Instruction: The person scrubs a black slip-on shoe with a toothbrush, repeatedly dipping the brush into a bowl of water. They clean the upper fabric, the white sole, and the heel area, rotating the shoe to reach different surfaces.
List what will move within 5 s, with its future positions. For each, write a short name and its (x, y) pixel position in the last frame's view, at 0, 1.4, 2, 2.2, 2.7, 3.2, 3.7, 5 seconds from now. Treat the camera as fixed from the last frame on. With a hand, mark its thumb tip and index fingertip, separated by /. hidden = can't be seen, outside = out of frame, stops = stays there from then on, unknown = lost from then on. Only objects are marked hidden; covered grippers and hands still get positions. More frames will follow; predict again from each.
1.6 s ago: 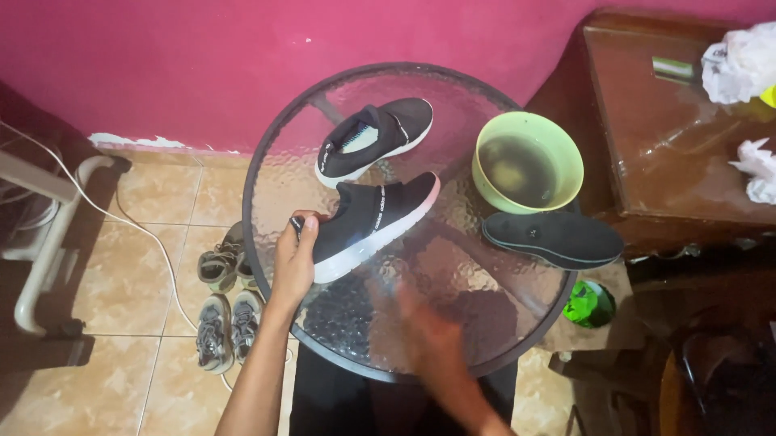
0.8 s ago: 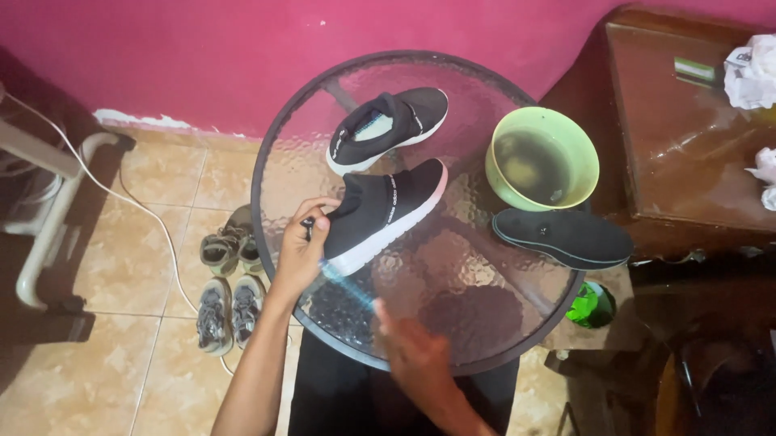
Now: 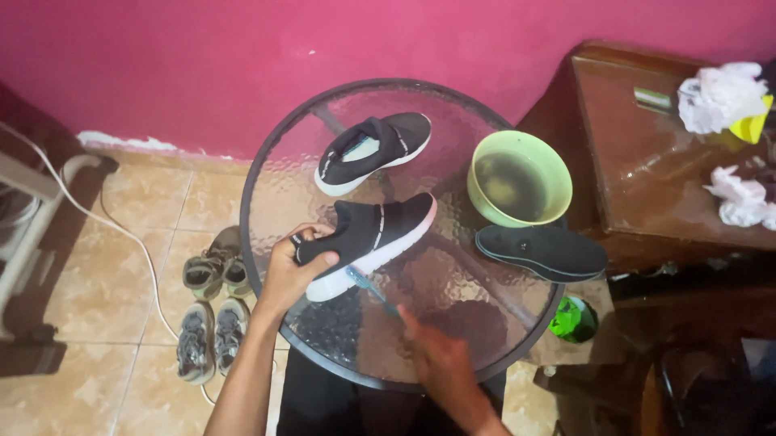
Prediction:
black slip-on shoe with white sole: (366, 242) (373, 239) (367, 239) (368, 239) (379, 231) (396, 220) (394, 226) (392, 215)
blue toothbrush: (378, 296) (535, 197) (568, 226) (560, 230) (530, 233) (417, 242) (407, 265) (428, 251)
left hand: (336, 253)/(331, 239) (340, 253)/(328, 229) (338, 249)/(327, 223) (335, 245)/(329, 234) (338, 213)/(335, 224) (350, 202)/(352, 198) stops
right hand: (412, 339)/(400, 315) (551, 207)/(546, 205) (577, 263)/(579, 248) (571, 265)/(570, 250) (535, 275)/(536, 261) (458, 289)/(434, 255) (419, 292)/(413, 277) (444, 282)/(445, 277)

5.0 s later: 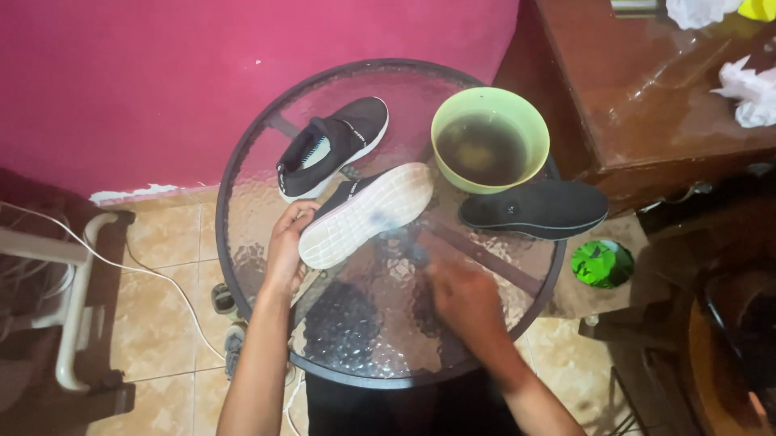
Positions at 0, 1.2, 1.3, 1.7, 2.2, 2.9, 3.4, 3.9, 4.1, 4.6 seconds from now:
blue toothbrush: (406, 242) (384, 253) (367, 277) (409, 248) (386, 273) (425, 253) (435, 238) (425, 243) (403, 275) (396, 263)
left hand: (310, 215)/(319, 209) (308, 220)/(320, 217) (306, 218)/(318, 216) (321, 224)/(307, 209) (330, 220)/(319, 211) (312, 217)/(322, 220) stops
right hand: (429, 270)/(430, 264) (418, 280)/(412, 267) (404, 297)/(395, 289) (426, 274)/(423, 256) (410, 303)/(406, 298) (441, 278)/(438, 262) (449, 269)/(449, 259) (443, 276)/(444, 267) (420, 297)/(422, 300) (416, 294)/(420, 293)

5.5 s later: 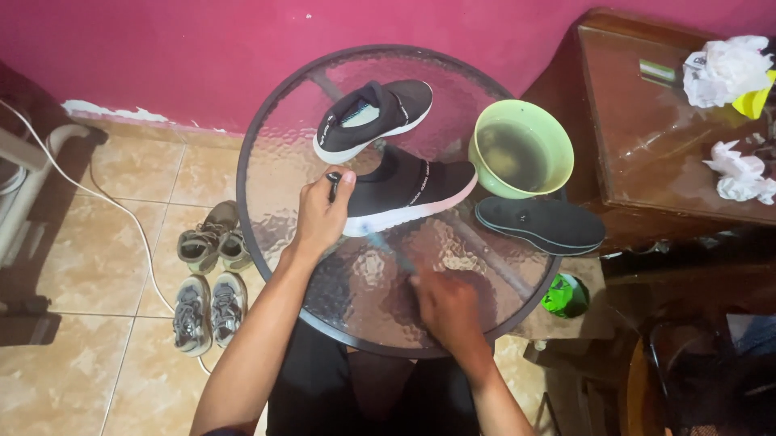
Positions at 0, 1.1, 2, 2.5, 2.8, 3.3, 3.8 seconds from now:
blue toothbrush: (395, 254) (381, 257) (399, 245) (415, 239) (451, 225) (451, 221) (443, 227)
left hand: (348, 174)/(354, 182) (344, 171)/(351, 182) (341, 170)/(350, 183) (367, 186)/(359, 185) (351, 176)/(354, 179) (348, 172)/(353, 180) (350, 183)/(355, 181)
right hand: (413, 279)/(418, 275) (404, 281)/(404, 268) (418, 279)/(418, 273) (429, 272)/(429, 260) (453, 257)/(456, 248) (453, 255)/(457, 245) (447, 257)/(446, 250)

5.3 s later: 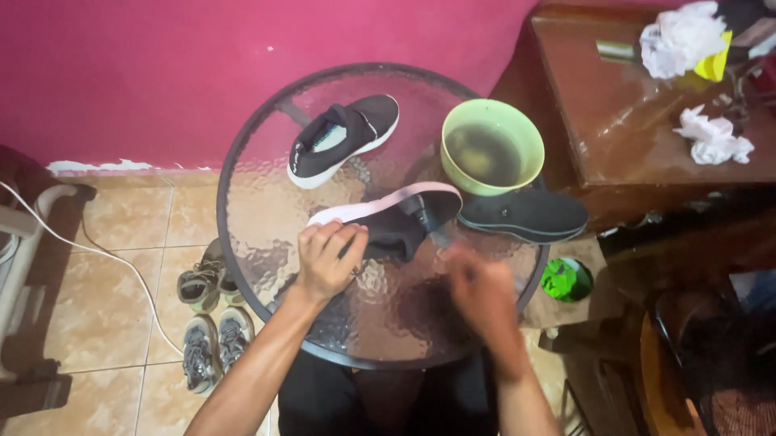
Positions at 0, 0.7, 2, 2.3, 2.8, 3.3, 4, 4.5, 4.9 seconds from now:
black slip-on shoe with white sole: (388, 224) (402, 232) (402, 230) (406, 237) (394, 241) (391, 242) (359, 238) (364, 234) (366, 231)
blue toothbrush: (435, 233) (411, 251) (453, 222) (457, 235) (404, 256) (351, 273) (407, 245) (398, 249) (375, 256)
left hand: (361, 233)/(365, 238) (392, 251)/(391, 260) (394, 251)/(393, 257) (394, 267)/(396, 270) (350, 270)/(337, 222) (342, 278)/(314, 227) (335, 258)/(288, 240) (333, 265)/(291, 236) (338, 266)/(295, 236)
right hand: (449, 262)/(453, 266) (438, 286)/(437, 274) (464, 248)/(471, 246) (475, 263)/(471, 256) (425, 290)/(427, 275) (377, 303)/(375, 300) (417, 272)/(414, 268) (413, 272)/(416, 276) (384, 278)/(390, 281)

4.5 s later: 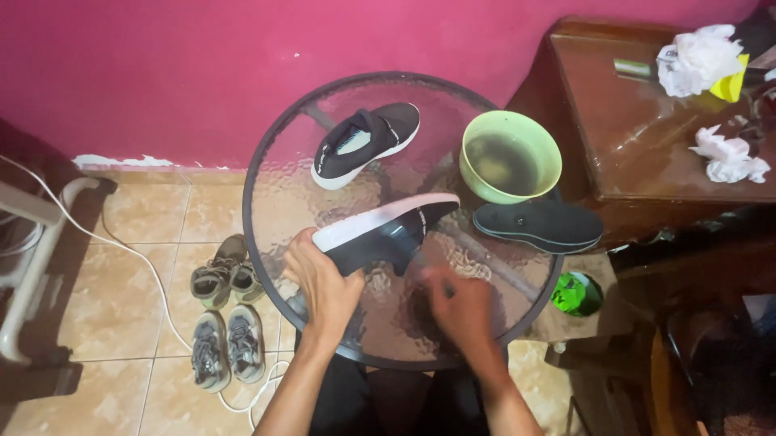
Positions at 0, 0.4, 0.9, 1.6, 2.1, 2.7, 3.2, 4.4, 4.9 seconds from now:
black slip-on shoe with white sole: (383, 235) (385, 233) (382, 230) (383, 232) (377, 228) (373, 220) (378, 213) (388, 224) (392, 227)
blue toothbrush: (415, 252) (392, 257) (430, 221) (410, 239) (437, 226) (397, 228) (410, 213) (405, 226) (371, 259)
left hand: (352, 264)/(315, 233) (356, 265)/(318, 233) (360, 265)/(318, 231) (358, 263)/(321, 234) (357, 257)/(316, 237) (358, 249)/(307, 223) (371, 255)/(305, 213) (376, 258)/(320, 211) (368, 267)/(311, 216)
right hand: (429, 275)/(431, 279) (401, 278)/(406, 283) (443, 249)/(441, 258) (424, 263)/(424, 263) (454, 251)/(447, 257) (420, 255)/(414, 258) (427, 237)/(426, 238) (428, 252)/(433, 255) (395, 282)/(398, 283)

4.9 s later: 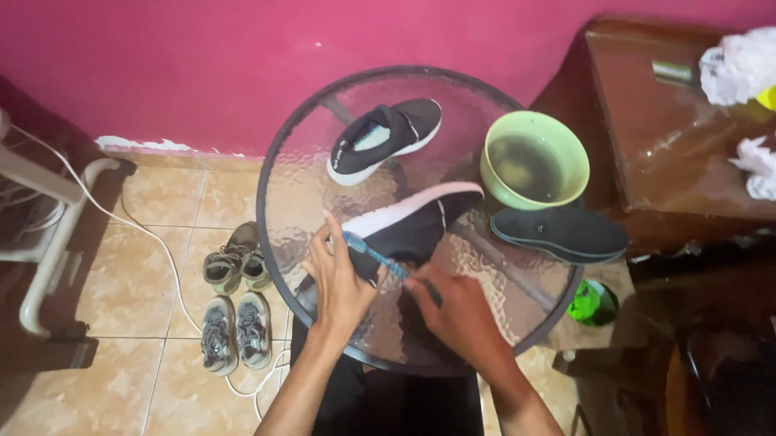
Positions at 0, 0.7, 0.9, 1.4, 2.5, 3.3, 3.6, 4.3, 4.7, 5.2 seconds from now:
black slip-on shoe with white sole: (406, 228) (399, 231) (402, 230) (393, 220) (398, 210) (390, 217) (397, 219) (399, 224) stops
blue toothbrush: (383, 260) (363, 279) (377, 261) (369, 274) (431, 223) (429, 234) (414, 233) (413, 238) (401, 254) (450, 234)
left hand: (380, 267)/(323, 213) (384, 255)/(303, 218) (373, 265)/(301, 219) (384, 253)/(310, 224) (383, 243)/(341, 217) (349, 231)/(344, 244) (354, 235)/(348, 247) (357, 242)/(348, 249) (341, 236)/(349, 248) (343, 236)/(350, 251)
right hand: (408, 286)/(410, 286) (387, 302)/(394, 300) (398, 291)/(404, 290) (396, 293)/(401, 288) (447, 247)/(441, 232) (443, 267)/(445, 255) (435, 268)/(433, 254) (430, 270)/(433, 264) (418, 282)/(419, 274) (457, 268)/(460, 258)

